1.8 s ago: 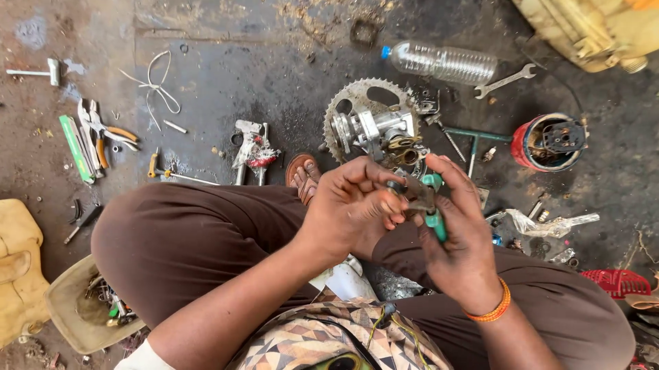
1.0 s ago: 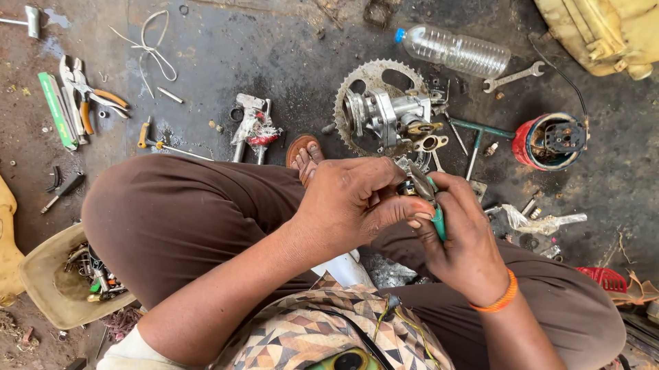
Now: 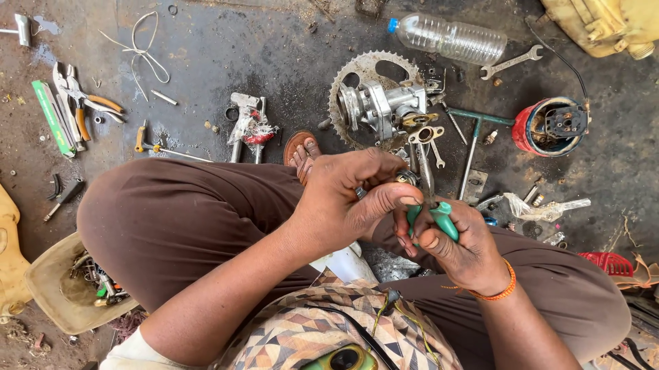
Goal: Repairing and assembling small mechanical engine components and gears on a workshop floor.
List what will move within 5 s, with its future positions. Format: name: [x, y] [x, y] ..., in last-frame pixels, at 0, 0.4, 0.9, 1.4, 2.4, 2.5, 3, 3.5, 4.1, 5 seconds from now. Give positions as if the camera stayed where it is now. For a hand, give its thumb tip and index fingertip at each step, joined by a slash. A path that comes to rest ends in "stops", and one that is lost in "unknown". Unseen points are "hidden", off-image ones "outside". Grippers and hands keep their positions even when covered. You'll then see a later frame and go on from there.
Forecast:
green-handled pliers: [429, 203] [433, 203] [417, 198] [405, 187] [414, 178] stops
small metal valve ring: [408, 179] [406, 177] [361, 131] [382, 149] [405, 210] [400, 194] [405, 182] [408, 183] [401, 180] [386, 199]
small metal valve disc: hidden hidden hidden hidden hidden hidden hidden [420, 185] [433, 177] [402, 178]
left hand: [408, 196]/[404, 174] [406, 193]/[415, 167] [356, 138]/[377, 128] [375, 153]/[388, 144] [403, 208]/[410, 207] [400, 194]/[407, 194] [403, 185]/[412, 178] [397, 183]/[413, 172] [391, 179]/[407, 169] [390, 176]/[408, 167]
right hand: [427, 242]/[419, 242] [433, 239]/[420, 239] [425, 225]/[433, 206] [403, 204]/[410, 179] [423, 195]/[419, 175] [425, 194]/[418, 173] [409, 196]/[415, 180] [422, 197]/[430, 187] [436, 190]/[439, 181] [403, 192]/[409, 178]

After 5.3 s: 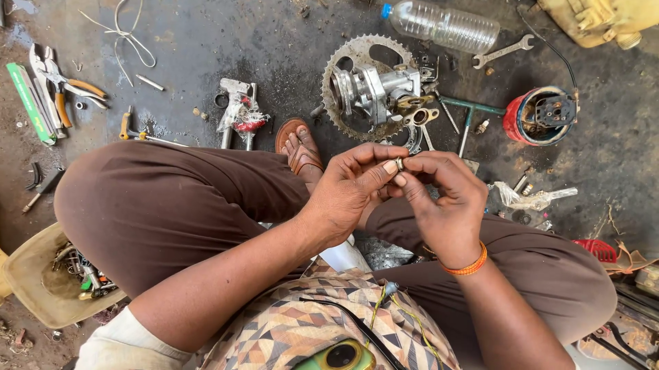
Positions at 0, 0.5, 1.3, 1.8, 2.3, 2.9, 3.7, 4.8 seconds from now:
small metal valve ring: hidden hidden hidden [387, 178] [388, 177] [386, 179] [398, 176] [408, 179]
small metal valve disc: [399, 164] [402, 170] [403, 172] [417, 185] hidden hidden hidden hidden
small metal valve cage: hidden hidden hidden hidden [416, 185] [413, 187] [427, 189] [378, 186]
left hand: [390, 166]/[404, 154] [392, 169]/[409, 157] [394, 167]/[406, 160] [406, 183]/[413, 176] [409, 191]/[415, 177] [410, 192]/[412, 179] [396, 185]/[414, 165] [408, 188]/[417, 174]
right hand: [400, 176]/[409, 162] [407, 177]/[415, 168] [414, 177]/[417, 170] [423, 186]/[428, 178] [438, 178]/[436, 168] [423, 191]/[428, 182] [437, 186]/[440, 180] [419, 183]/[423, 172]

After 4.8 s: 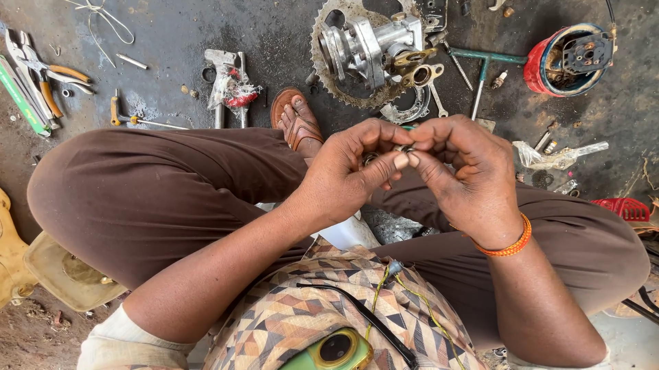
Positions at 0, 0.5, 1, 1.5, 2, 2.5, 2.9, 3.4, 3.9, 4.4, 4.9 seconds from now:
small metal valve ring: [403, 150] [393, 148] [393, 150] [377, 137] [386, 141] [395, 146] [404, 150] [388, 145] [383, 146] [391, 157] [398, 166]
small metal valve disc: hidden hidden hidden [427, 156] hidden hidden hidden [419, 156] [417, 161] [413, 175] [411, 175]
left hand: [402, 159]/[412, 143] [390, 146]/[404, 139] [391, 152]/[402, 143] [377, 137]/[387, 129] [384, 143]/[388, 148] [388, 144]/[387, 141] [395, 152]/[406, 142] [382, 143]/[402, 134] [376, 154]/[399, 131] [385, 159]/[405, 143] [395, 173]/[399, 153]
right hand: [415, 153]/[418, 140] [427, 154]/[423, 140] [439, 135]/[428, 158] [445, 125]/[411, 129] [435, 142]/[421, 137] [418, 148]/[405, 142] [427, 143]/[418, 154] [478, 121]/[413, 147] [418, 170]/[408, 146] [406, 184]/[410, 162] [406, 186]/[409, 164]

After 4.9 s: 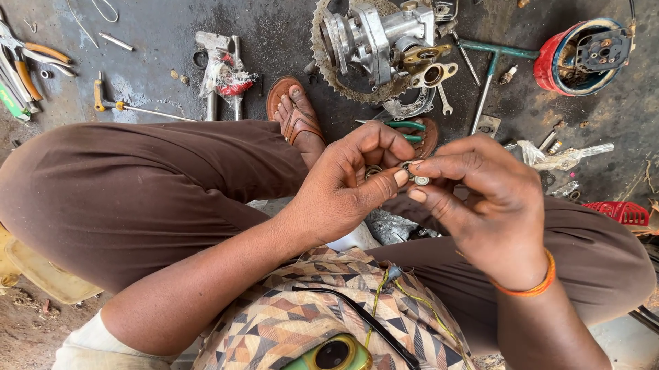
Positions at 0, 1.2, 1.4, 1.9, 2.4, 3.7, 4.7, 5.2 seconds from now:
small metal valve ring: [408, 170] [417, 163] [415, 157] [390, 140] [387, 135] hidden hidden hidden
left hand: [405, 177]/[410, 156] [403, 171]/[414, 161] [404, 162]/[417, 152] [381, 133]/[395, 128] [375, 128]/[401, 118] [166, 41]/[212, 46] [227, 43]/[222, 68] unknown
right hand: [415, 191]/[420, 169] [416, 179]/[422, 169] [413, 172]/[419, 162] [381, 188]/[382, 177] [380, 188]/[389, 187] [377, 173]/[365, 166] [614, 268]/[624, 264] [490, 255]/[492, 248]

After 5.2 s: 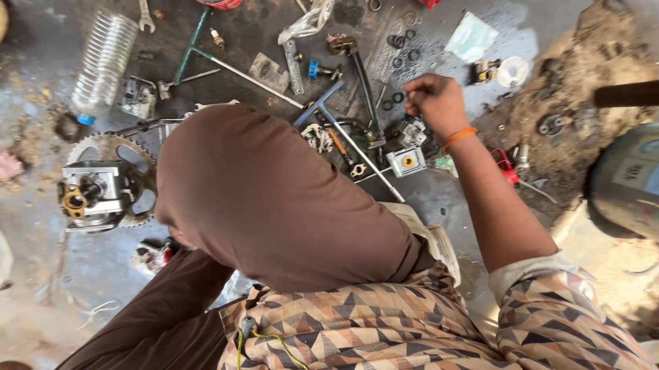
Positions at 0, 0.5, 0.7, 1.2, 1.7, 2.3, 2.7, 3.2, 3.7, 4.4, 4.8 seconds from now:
small metal valve ring: hidden hidden hidden outside outside [8, 314] [20, 303] [35, 292] [48, 281] [37, 284] [21, 297]
dirty cotton waste rag: [410, 134] hidden hidden hidden [67, 10] [94, 233] [65, 276] [71, 299] outside outside outside
right hand: [415, 96]/[408, 91] [335, 124]/[333, 112] [294, 133]/[291, 125] [125, 23]/[115, 16] outside [122, 186]/[115, 182] [111, 220]/[93, 220] [118, 230]/[88, 242] [71, 256]/[35, 278] outside [38, 304]/outside

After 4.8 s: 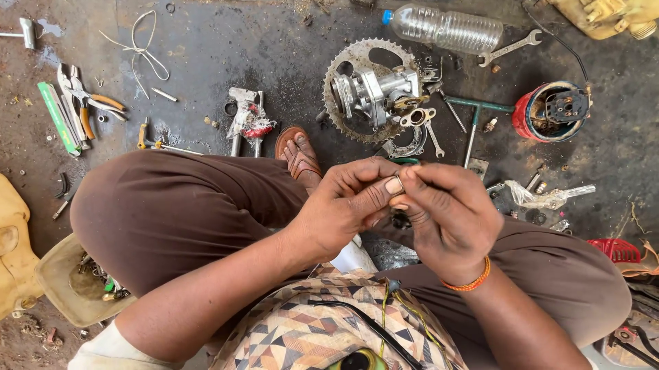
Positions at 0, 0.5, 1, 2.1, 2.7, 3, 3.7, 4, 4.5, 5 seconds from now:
small metal valve ring: [399, 180] [410, 197] hidden hidden [403, 174] [406, 179] [411, 183] [410, 186] [410, 184] [390, 157]
dirty cotton waste rag: [402, 216] [452, 203] [406, 204] [401, 198] [457, 182] [446, 193] [416, 217] [413, 214] [414, 214] [429, 220]
left hand: [394, 184]/[412, 180] [406, 199]/[418, 202] [400, 200]/[410, 201] [394, 180]/[396, 184] [391, 177]/[389, 183] [394, 180]/[393, 188] [401, 192]/[393, 187] [401, 191]/[390, 192] [400, 190]/[395, 191] [382, 166]/[387, 167]
right hand: [396, 196]/[405, 177] [472, 193]/[494, 170] [405, 212]/[410, 192] [411, 194]/[402, 171] [480, 155]/[509, 151] [463, 167]/[472, 162] [410, 192]/[415, 190] [408, 193]/[411, 182] [410, 198]/[415, 185] [410, 212]/[419, 201]

